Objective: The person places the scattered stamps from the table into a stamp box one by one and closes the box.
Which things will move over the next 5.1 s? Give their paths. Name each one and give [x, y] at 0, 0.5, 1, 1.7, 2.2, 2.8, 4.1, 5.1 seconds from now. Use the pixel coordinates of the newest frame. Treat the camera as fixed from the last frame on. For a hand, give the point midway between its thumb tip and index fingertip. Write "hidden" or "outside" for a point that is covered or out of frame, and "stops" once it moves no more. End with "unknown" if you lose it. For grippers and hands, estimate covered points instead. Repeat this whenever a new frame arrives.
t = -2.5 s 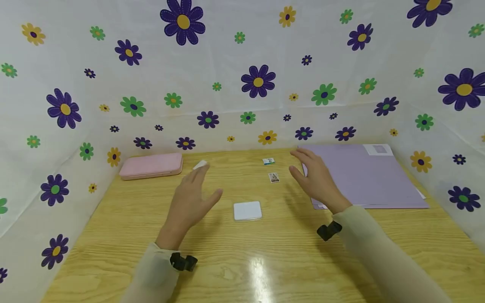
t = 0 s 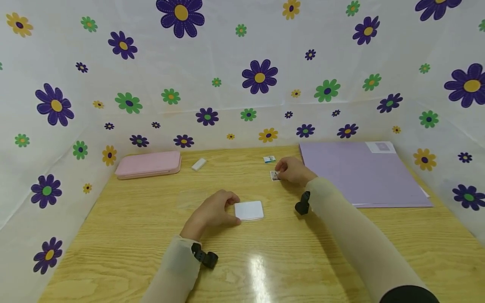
stamp with a brown picture: [275, 175] [276, 175] [276, 174] [262, 176] [249, 187] [240, 205] [240, 208] [240, 209]
right hand: [277, 173] [279, 171] [279, 169] [267, 172] [253, 183] [245, 198] [243, 203] [249, 182]

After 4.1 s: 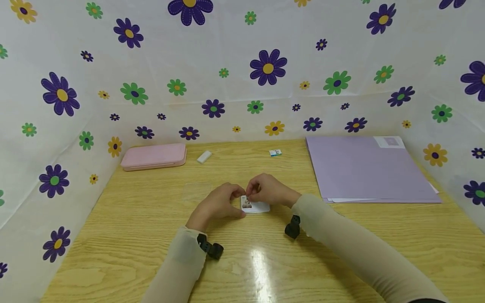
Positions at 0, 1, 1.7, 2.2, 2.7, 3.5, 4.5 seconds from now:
right hand: [250, 197] [255, 176] [271, 154] [277, 150] stops

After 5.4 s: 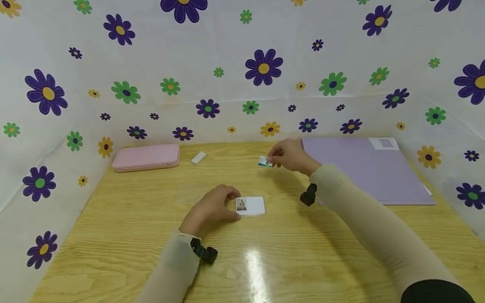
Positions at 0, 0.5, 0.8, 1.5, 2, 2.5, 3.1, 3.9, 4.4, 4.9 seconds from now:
white stamp with a blue-green stripe: [266, 162] [259, 183] [256, 197] [255, 204] stops
left hand: [242, 205] [242, 205] [242, 205] [242, 205] [242, 205] [242, 205] [242, 203] [215, 187] [189, 185] [187, 187]
right hand: [269, 161] [262, 180] [258, 192] [256, 200] [256, 200] [255, 199] [253, 193] [234, 183] [212, 181] [202, 186]

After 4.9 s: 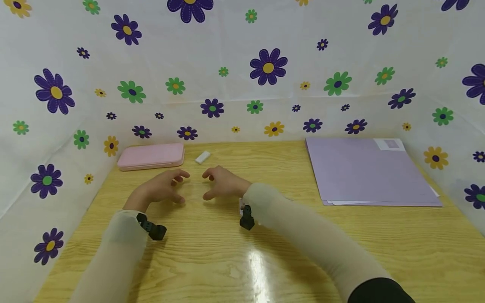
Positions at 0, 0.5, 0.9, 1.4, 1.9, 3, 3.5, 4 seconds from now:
clear plastic box lid: [195, 194] [195, 194] [194, 194] [194, 192] [208, 189] [255, 201] stops
left hand: [191, 187] [190, 191] [191, 192] [188, 192] [201, 189] [244, 200] [246, 203] [246, 205]
right hand: [206, 186] [205, 190] [207, 192] [206, 190] [220, 187] [262, 199] [263, 202] [263, 204]

